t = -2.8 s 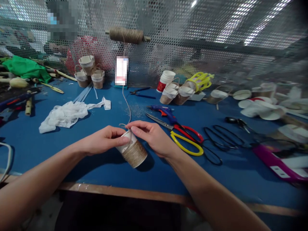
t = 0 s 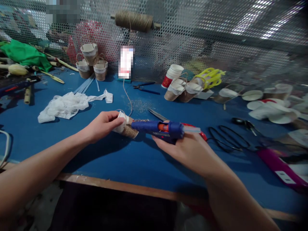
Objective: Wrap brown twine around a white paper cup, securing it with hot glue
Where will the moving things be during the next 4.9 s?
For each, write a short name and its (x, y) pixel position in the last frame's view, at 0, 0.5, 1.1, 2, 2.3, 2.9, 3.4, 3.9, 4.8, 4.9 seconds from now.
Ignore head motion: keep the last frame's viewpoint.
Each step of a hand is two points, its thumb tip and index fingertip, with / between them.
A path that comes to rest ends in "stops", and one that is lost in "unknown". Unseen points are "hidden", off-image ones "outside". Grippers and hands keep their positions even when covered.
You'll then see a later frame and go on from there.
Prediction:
blue hot glue gun: (163, 130) (163, 130) (166, 126) (165, 128) (166, 123) (168, 125) (166, 128) (165, 129) (167, 124) (166, 124)
right hand: (155, 135)/(158, 141) (156, 135)/(160, 141) (160, 134)/(165, 141) (158, 133)/(166, 142) (160, 130)/(166, 138) (161, 131)/(168, 140) (161, 134)/(166, 140) (158, 136)/(165, 144) (159, 132)/(172, 141) (159, 132)/(171, 140)

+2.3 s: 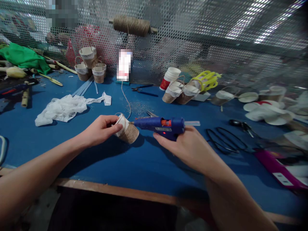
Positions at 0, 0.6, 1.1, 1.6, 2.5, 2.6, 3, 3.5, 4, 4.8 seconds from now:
twine-wrapped white paper cup: (127, 130) (127, 130) (126, 130) (125, 129) (127, 130) (126, 130) (127, 130) (127, 130) (127, 133) (130, 135)
blue hot glue gun: (163, 126) (164, 128) (163, 131) (163, 132) (164, 127) (163, 127) (162, 125) (160, 122) (172, 104) (170, 111)
brown twine strand: (129, 109) (129, 109) (129, 109) (129, 109) (129, 109) (129, 109) (129, 109) (129, 109) (129, 109) (121, 112)
left hand: (123, 125)/(125, 130) (124, 125)/(126, 131) (124, 126)/(127, 129) (124, 125)/(127, 130) (124, 126)/(127, 130) (124, 125)/(127, 130) (124, 126)/(127, 130) (124, 126)/(126, 131) (124, 132)/(128, 135) (122, 144)/(122, 149)
right hand: (157, 132)/(164, 141) (158, 134)/(166, 143) (158, 137)/(163, 143) (156, 138)/(163, 147) (157, 135)/(170, 144) (157, 135)/(168, 143) (157, 132)/(163, 139) (152, 131)/(170, 143) (168, 104)/(168, 110) (123, 119)/(123, 122)

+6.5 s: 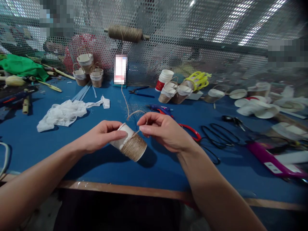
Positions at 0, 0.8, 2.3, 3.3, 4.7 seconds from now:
twine-wrapped white paper cup: (129, 142) (132, 143) (131, 125) (127, 127) (125, 126)
blue hot glue gun: (163, 110) (163, 110) (163, 110) hidden (167, 123)
brown twine strand: (137, 113) (136, 112) (119, 105) stops
left hand: (128, 133)/(129, 137) (130, 136)/(131, 141) (127, 126)/(131, 123) (127, 132)/(129, 124) (128, 135)/(130, 126)
right hand: (138, 128)/(140, 125) (136, 127)/(137, 123) (134, 132)/(133, 116) (150, 108)/(150, 103) (155, 133)/(157, 137)

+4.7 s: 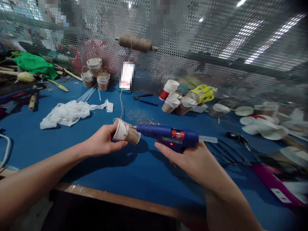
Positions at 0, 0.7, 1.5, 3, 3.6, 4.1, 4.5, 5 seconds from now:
blue hot glue gun: (169, 136) (162, 141) (157, 144) (161, 136) (162, 135) (161, 143) (161, 133) (162, 140)
left hand: (128, 142)/(131, 132) (128, 144)/(131, 131) (129, 147)/(131, 135) (126, 148)/(129, 137) stops
right hand: (156, 144)/(158, 148) (154, 149)/(150, 144) (151, 150)/(150, 152) (156, 142)/(155, 143) (155, 142)/(168, 151) (154, 150)/(155, 152) (154, 140)/(157, 143) (155, 145)/(156, 150)

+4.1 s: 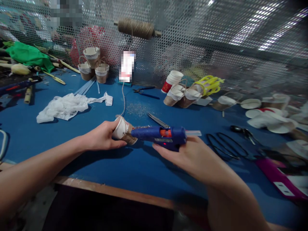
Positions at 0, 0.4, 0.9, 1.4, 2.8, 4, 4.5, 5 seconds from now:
twine-wrapped white paper cup: (125, 131) (126, 131) (125, 131) (124, 130) (126, 132) (131, 142) (132, 144) (133, 145)
blue hot glue gun: (163, 136) (162, 126) (163, 133) (158, 136) (172, 108) (170, 119) stops
brown twine strand: (125, 107) (125, 107) (125, 107) (125, 107) (125, 107) (140, 115) (137, 115) (137, 115)
left hand: (127, 144)/(131, 131) (126, 144)/(129, 131) (127, 143)/(130, 129) (127, 143)/(131, 130) (127, 143)/(130, 131) (131, 157)/(132, 146) (130, 159)/(131, 149) (131, 161)/(132, 152)
right hand: (154, 143)/(156, 146) (155, 133)/(158, 136) (156, 139)/(157, 144) (155, 142)/(156, 152) (171, 110)/(170, 117) (138, 128)/(141, 131) (135, 129)/(140, 133) (136, 128)/(139, 133)

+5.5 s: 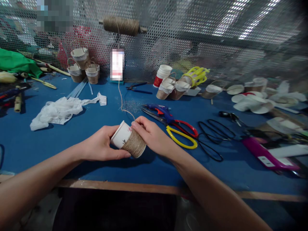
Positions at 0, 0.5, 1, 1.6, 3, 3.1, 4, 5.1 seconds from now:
twine-wrapped white paper cup: (129, 140) (133, 131) (132, 130) (130, 133) (130, 138) (130, 139) (129, 140) (129, 130)
brown twine strand: (129, 113) (134, 106) (135, 105) (132, 109) (130, 110) (130, 109) (127, 114) (118, 106)
left hand: (130, 154)/(130, 142) (113, 116)/(114, 118) (113, 117)/(111, 119) (116, 119)/(113, 121) (128, 132)/(130, 134) (129, 134)/(130, 136) (130, 144)/(130, 139) (127, 140)/(132, 132)
right hand: (131, 122)/(136, 130) (138, 115)/(139, 123) (139, 118)/(142, 123) (136, 121)/(139, 125) (133, 123)/(134, 126) (132, 124)/(134, 126) (129, 126)/(132, 130) (162, 108)/(164, 107)

